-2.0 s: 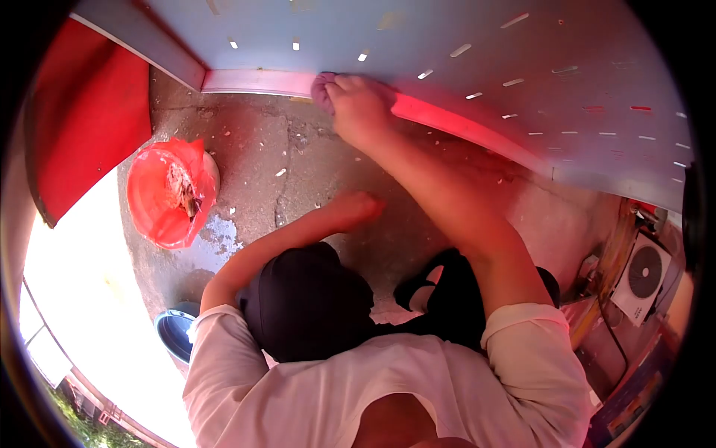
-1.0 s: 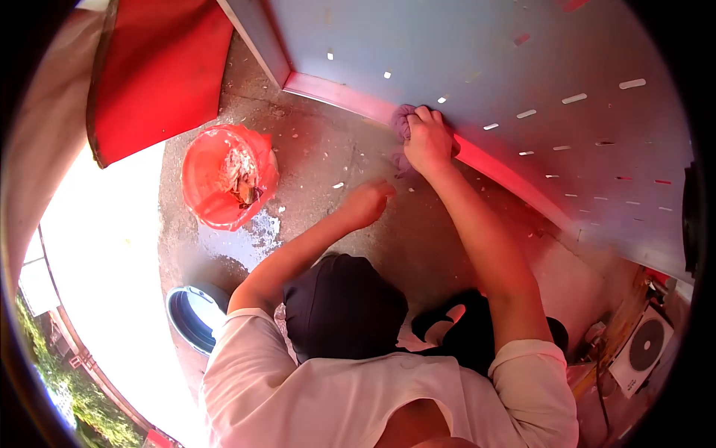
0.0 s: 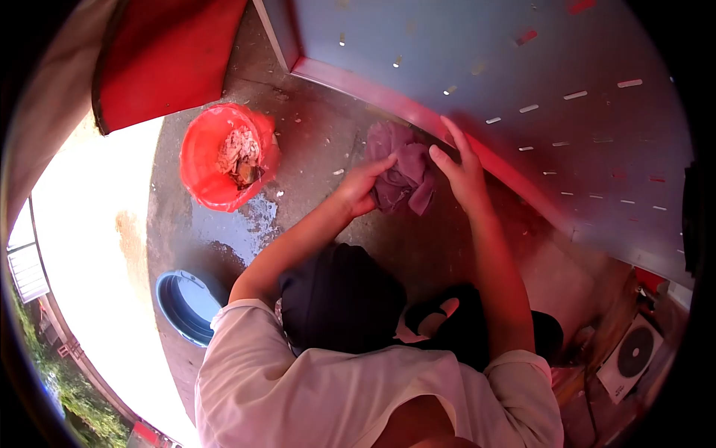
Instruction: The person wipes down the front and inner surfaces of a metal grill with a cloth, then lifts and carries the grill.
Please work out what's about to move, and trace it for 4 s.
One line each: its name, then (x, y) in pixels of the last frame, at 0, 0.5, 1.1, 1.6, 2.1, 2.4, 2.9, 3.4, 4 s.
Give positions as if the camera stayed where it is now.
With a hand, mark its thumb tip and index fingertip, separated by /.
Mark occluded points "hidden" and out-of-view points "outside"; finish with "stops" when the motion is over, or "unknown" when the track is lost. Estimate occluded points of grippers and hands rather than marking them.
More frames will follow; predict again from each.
purple cleaning cloth: (403, 170) (406, 181) (369, 143) (347, 144) (481, 215) (521, 239) (551, 260) (549, 261) (521, 238)
left hand: (392, 152)/(409, 152) (384, 196)/(403, 159) (378, 143)/(390, 134) (345, 130)/(364, 134) (503, 209)/(505, 211) (533, 238)/(535, 237) (555, 258)/(558, 257) (554, 268)/(555, 265) (533, 245)/(532, 238)
right hand: (431, 148)/(446, 120) (456, 133)/(445, 128) (358, 103)/(351, 74) (334, 95)/(327, 80) (502, 179)/(504, 167) (541, 215)/(545, 203) (573, 242)/(574, 237) (561, 247)/(565, 232) (536, 209)/(536, 202)

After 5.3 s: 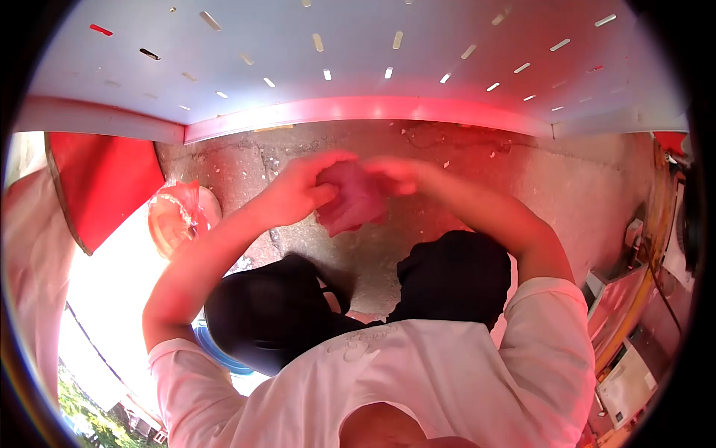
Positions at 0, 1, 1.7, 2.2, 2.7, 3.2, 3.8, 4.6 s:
purple cleaning cloth: (352, 196) (455, 206) (444, 204) (445, 205) (446, 207) (443, 208) (440, 207) (406, 112)
left hand: (332, 193)/(352, 153) (361, 108)/(375, 101) (339, 109)/(356, 98) (340, 120)/(368, 110) (333, 115)/(351, 103) (344, 128)/(350, 115) (361, 133)/(362, 122) (372, 194)/(364, 185)
right hand: (356, 180)/(334, 188) (479, 200)/(458, 189) (469, 197)/(448, 188) (470, 197)/(449, 190) (470, 202)/(452, 190) (466, 202)/(447, 191) (462, 201)/(442, 190) (402, 127)/(409, 114)

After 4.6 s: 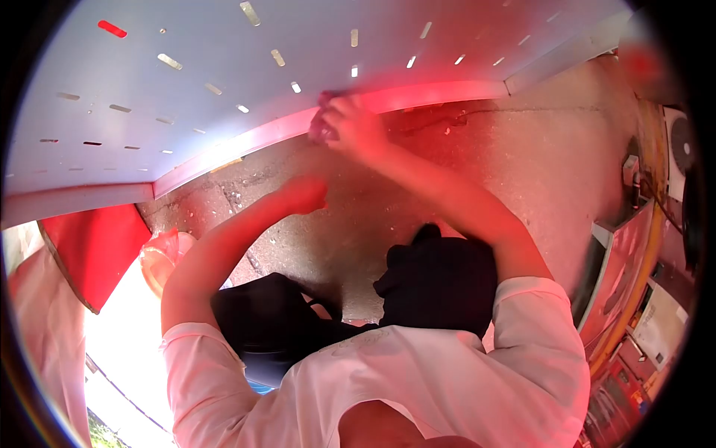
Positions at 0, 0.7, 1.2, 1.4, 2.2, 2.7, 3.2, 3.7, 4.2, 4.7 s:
purple cleaning cloth: (326, 119) (465, 92) (411, 159) (472, 181) (502, 129) (386, 105) (281, 136) (207, 188) (178, 267) outside
left hand: (323, 205)/(313, 199) (315, 200)/(320, 194) (329, 169)/(352, 153) (385, 116)/(414, 102) (411, 124)/(414, 119) (340, 224)/(352, 221) (283, 289)/(289, 254) (255, 345)/(254, 340) (274, 334)/(273, 312) unknown
right hand: (326, 134)/(330, 119) (472, 81)/(480, 85) (430, 150)/(419, 139) (492, 180)/(475, 168) (513, 127)/(507, 117) (393, 112)/(390, 93) (296, 132)/(292, 119) (198, 186)/(198, 178) (149, 246)/(170, 253) unknown

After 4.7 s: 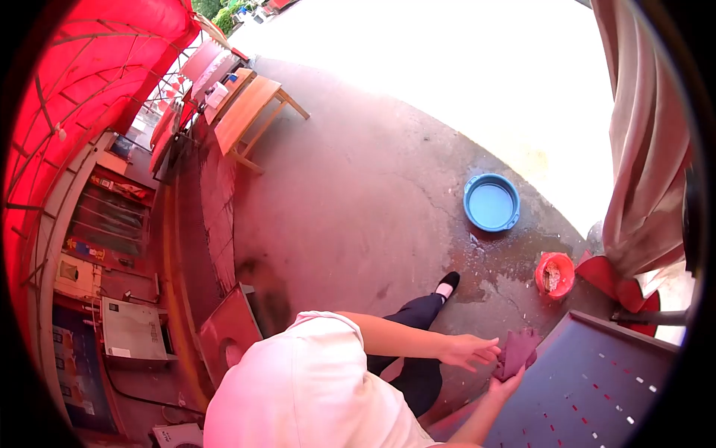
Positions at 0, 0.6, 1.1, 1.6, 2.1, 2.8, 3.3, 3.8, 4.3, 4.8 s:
purple cleaning cloth: (517, 353) (354, 271) (281, 267) (260, 285) (260, 294) (224, 234) (274, 253) (262, 277) (263, 254) (265, 227)
left hand: (495, 341)/(498, 351) (319, 242)/(343, 244) (268, 219)/(278, 208) (278, 257)/(293, 256) (273, 267)/(281, 260) (180, 194)/(184, 212) (246, 222)/(252, 238) (247, 245)/(261, 256) (241, 194)/(251, 191) (231, 177)/(250, 158)
right hand: (523, 363)/(519, 352) (400, 317)/(403, 310) (296, 224)/(300, 224) (252, 261)/(264, 262) (235, 240)/(245, 241) (300, 239)/(303, 221) (339, 273)/(336, 259) (300, 311)/(307, 291) (304, 315)/(329, 286) (341, 271)/(350, 258)

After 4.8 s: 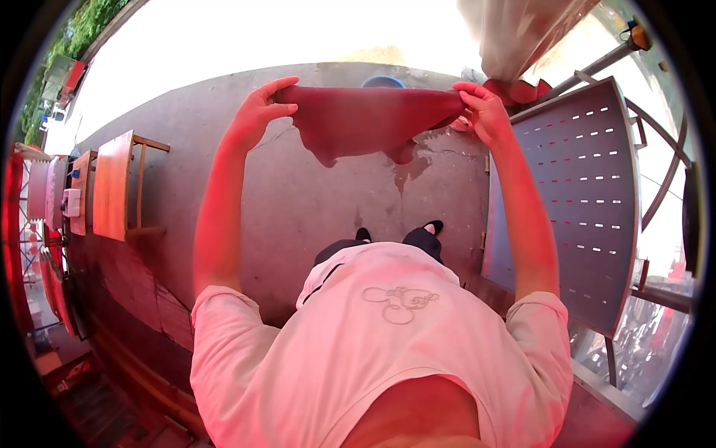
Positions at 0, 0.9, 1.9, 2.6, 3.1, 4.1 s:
purple cleaning cloth: (369, 121) (405, 182) (460, 193) (582, 257) (582, 312) (505, 335)
slotted metal grill with two handles: (568, 199) (568, 199) (568, 199) (568, 199) (647, 242) (573, 255)
left hand: (294, 106)/(299, 84) (376, 157)/(380, 161) (461, 178)/(461, 182) (569, 266)/(585, 260) (647, 271)/(643, 273) (626, 215)/(615, 223)
right hand: (461, 92)/(455, 87) (451, 184)/(445, 179) (466, 192)/(473, 190) (584, 266)/(584, 246) (584, 327)/(586, 312) (518, 329)/(509, 321)

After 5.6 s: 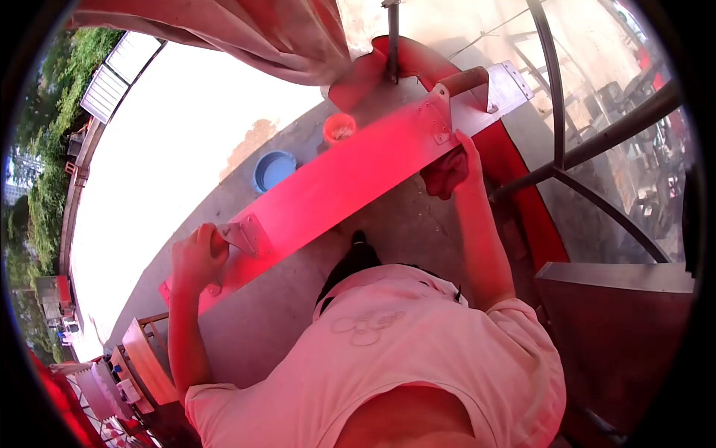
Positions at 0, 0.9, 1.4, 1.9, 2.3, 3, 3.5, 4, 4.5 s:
purple cleaning cloth: (444, 172) (511, 172) (542, 173) (544, 153) (449, 199) (483, 155) (475, 146) (518, 153) (484, 133)
slotted metal grill with two handles: (347, 179) (419, 118) (457, 88) (472, 91) (475, 101) stops

